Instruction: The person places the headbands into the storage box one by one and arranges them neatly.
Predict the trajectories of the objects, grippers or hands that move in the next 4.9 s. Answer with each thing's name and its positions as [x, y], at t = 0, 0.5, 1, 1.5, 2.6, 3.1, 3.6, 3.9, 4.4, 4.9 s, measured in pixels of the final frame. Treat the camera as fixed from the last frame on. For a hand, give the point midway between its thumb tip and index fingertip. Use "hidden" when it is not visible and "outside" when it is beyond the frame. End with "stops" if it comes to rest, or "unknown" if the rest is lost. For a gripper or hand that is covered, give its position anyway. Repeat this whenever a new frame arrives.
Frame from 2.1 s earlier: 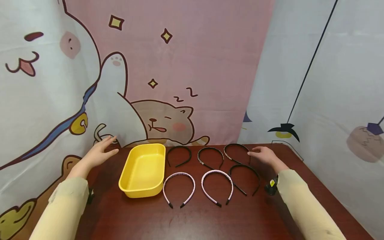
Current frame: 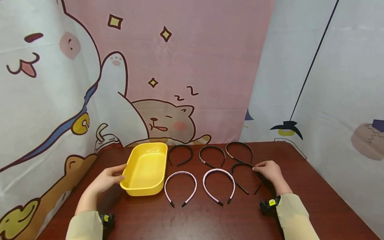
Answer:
thin black headband: [247, 177] [247, 178] [248, 177] [250, 174] [245, 170] [243, 165] [236, 160] [229, 159] [219, 156] [208, 154]
right hand: [260, 169] [260, 169] [262, 168] [264, 166] [260, 162] [258, 155] [249, 151] [243, 150] [233, 147] [222, 144]

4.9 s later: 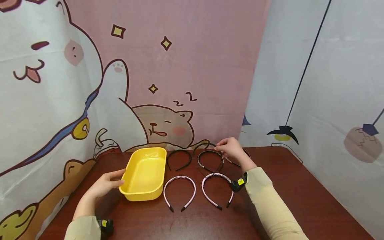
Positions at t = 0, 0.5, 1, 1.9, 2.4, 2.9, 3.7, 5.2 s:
thin black headband: [207, 158] [200, 155] [194, 153] [177, 151] [170, 151] [164, 151] [156, 154] [146, 164]
right hand: [220, 148] [213, 145] [207, 142] [190, 140] [183, 140] [177, 139] [169, 143] [160, 154]

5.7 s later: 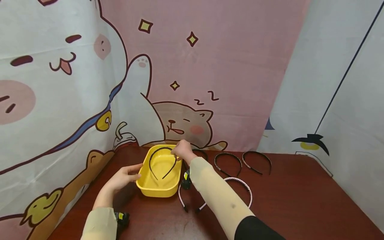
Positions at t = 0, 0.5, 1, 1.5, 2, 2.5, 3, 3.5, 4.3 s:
thin black headband: [163, 163] [163, 164] [163, 167] [164, 173] stops
right hand: [177, 154] [177, 156] [176, 157] [176, 156] [186, 150] [213, 152] [241, 165] [252, 177] [251, 185]

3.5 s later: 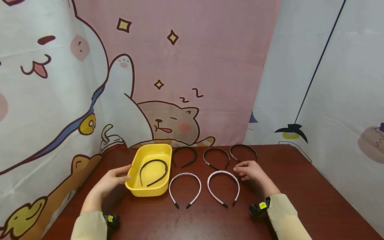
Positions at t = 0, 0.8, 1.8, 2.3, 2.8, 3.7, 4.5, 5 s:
pink ridged headband: [223, 187] [223, 187] [223, 187] [224, 186] [223, 182] [223, 175] [216, 165] [209, 162]
right hand: [239, 169] [238, 177] [237, 179] [237, 177] [238, 173] [238, 165] [232, 154] [225, 152]

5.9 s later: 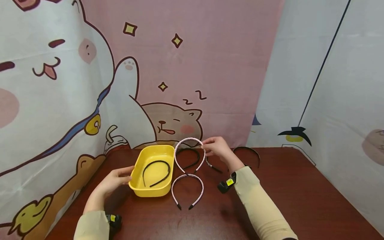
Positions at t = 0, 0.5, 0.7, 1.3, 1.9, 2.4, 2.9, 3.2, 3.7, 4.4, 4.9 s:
pink ridged headband: [190, 155] [179, 152] [176, 151] [162, 150] [156, 151] [153, 157] [153, 158] [152, 159] [151, 162] [152, 164] [152, 166]
right hand: [206, 146] [194, 143] [191, 142] [179, 141] [172, 145] [168, 150] [168, 151] [168, 152] [166, 155] stops

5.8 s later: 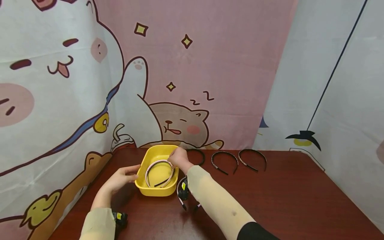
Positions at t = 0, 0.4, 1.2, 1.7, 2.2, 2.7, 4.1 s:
right hand: [173, 160] [175, 158] [193, 155] [207, 166] [211, 176] [211, 180] [210, 183]

